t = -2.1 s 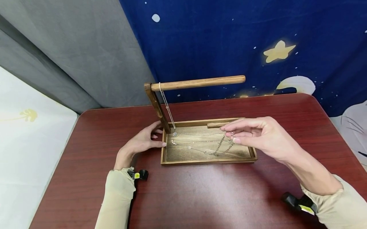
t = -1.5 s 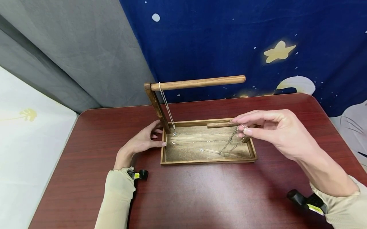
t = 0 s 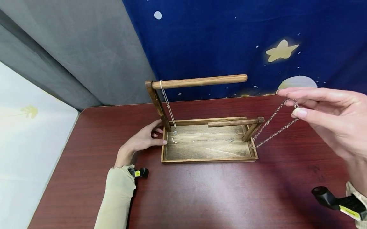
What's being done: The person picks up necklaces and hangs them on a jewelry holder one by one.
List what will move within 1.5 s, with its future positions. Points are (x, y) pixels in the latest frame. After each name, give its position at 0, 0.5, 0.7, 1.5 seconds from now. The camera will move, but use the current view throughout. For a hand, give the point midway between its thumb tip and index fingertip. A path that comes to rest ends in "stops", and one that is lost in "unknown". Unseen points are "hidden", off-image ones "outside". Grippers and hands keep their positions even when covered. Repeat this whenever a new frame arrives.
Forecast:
thick silver chain necklace: (276, 125) (288, 117) (292, 112) (286, 91)
right hand: (292, 104) (313, 87) (316, 83) (310, 63)

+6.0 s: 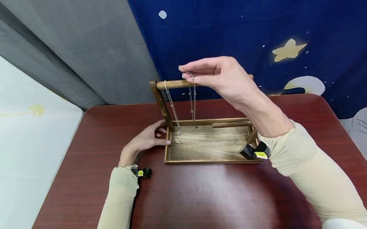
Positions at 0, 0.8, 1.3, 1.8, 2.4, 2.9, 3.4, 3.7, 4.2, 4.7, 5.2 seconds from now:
thick silver chain necklace: (193, 99) (183, 101) stops
right hand: (183, 73) (171, 79) (174, 85) (183, 88) (194, 97) (204, 105) (213, 109) (217, 113) (221, 120) (223, 127) (221, 134)

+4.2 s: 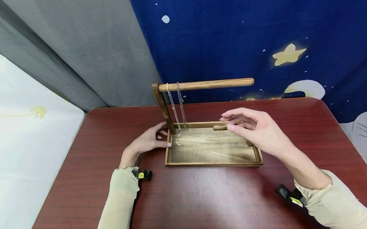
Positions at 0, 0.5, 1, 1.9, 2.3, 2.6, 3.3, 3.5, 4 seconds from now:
right hand: (223, 122) (224, 129) (222, 136) (217, 141) (216, 141) (215, 142) (214, 142) stops

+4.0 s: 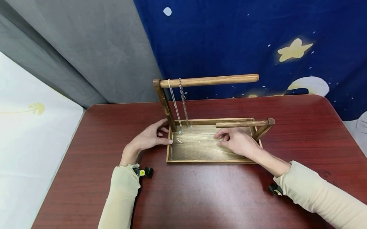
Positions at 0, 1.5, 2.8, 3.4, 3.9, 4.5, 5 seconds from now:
thin necklace with curved bar pendant: (207, 140) (206, 139) (208, 141) (212, 143) (216, 143) (221, 146) (228, 146)
right hand: (214, 141) (211, 143) (213, 143) (213, 143) (216, 142) (217, 146) (224, 144)

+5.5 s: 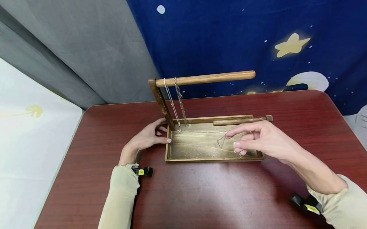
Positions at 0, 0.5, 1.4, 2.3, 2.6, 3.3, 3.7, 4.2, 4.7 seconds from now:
thin necklace with curved bar pendant: (229, 141) (241, 139) (260, 133) (280, 126) (280, 117) (288, 107) (288, 100) (283, 91) (277, 85)
right hand: (228, 141) (240, 136) (263, 131) (291, 118) (295, 113) (307, 96) (306, 89) (298, 80) (289, 76)

